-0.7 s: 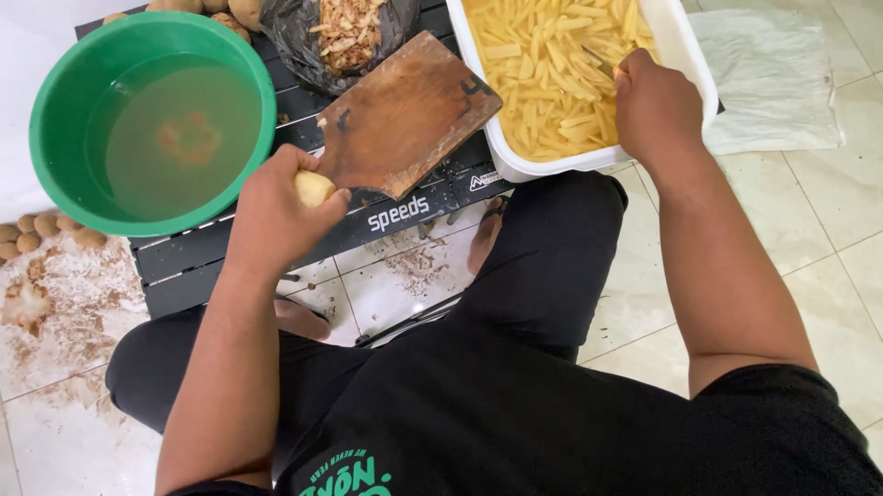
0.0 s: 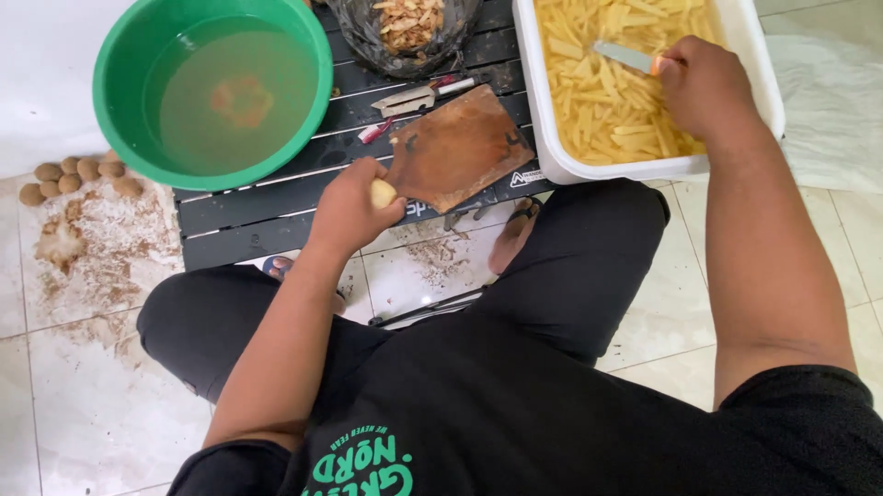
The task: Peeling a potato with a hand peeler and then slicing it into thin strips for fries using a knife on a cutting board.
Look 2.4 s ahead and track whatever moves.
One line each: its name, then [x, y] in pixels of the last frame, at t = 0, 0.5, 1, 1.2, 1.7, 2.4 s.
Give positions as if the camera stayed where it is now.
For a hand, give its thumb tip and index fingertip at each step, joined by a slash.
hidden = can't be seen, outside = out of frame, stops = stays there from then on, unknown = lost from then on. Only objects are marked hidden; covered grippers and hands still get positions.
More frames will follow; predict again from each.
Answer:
peeled potato piece: [382, 193] [377, 175] [415, 167] [407, 182] [416, 151] [435, 148]
orange-handled knife: [639, 61] [564, 97] [475, 140] [469, 161] stops
left hand: [397, 205]/[383, 185] [400, 180]/[387, 151] [441, 168]/[417, 151] [427, 207]/[411, 154] [427, 172]/[418, 135] [433, 165]/[446, 153]

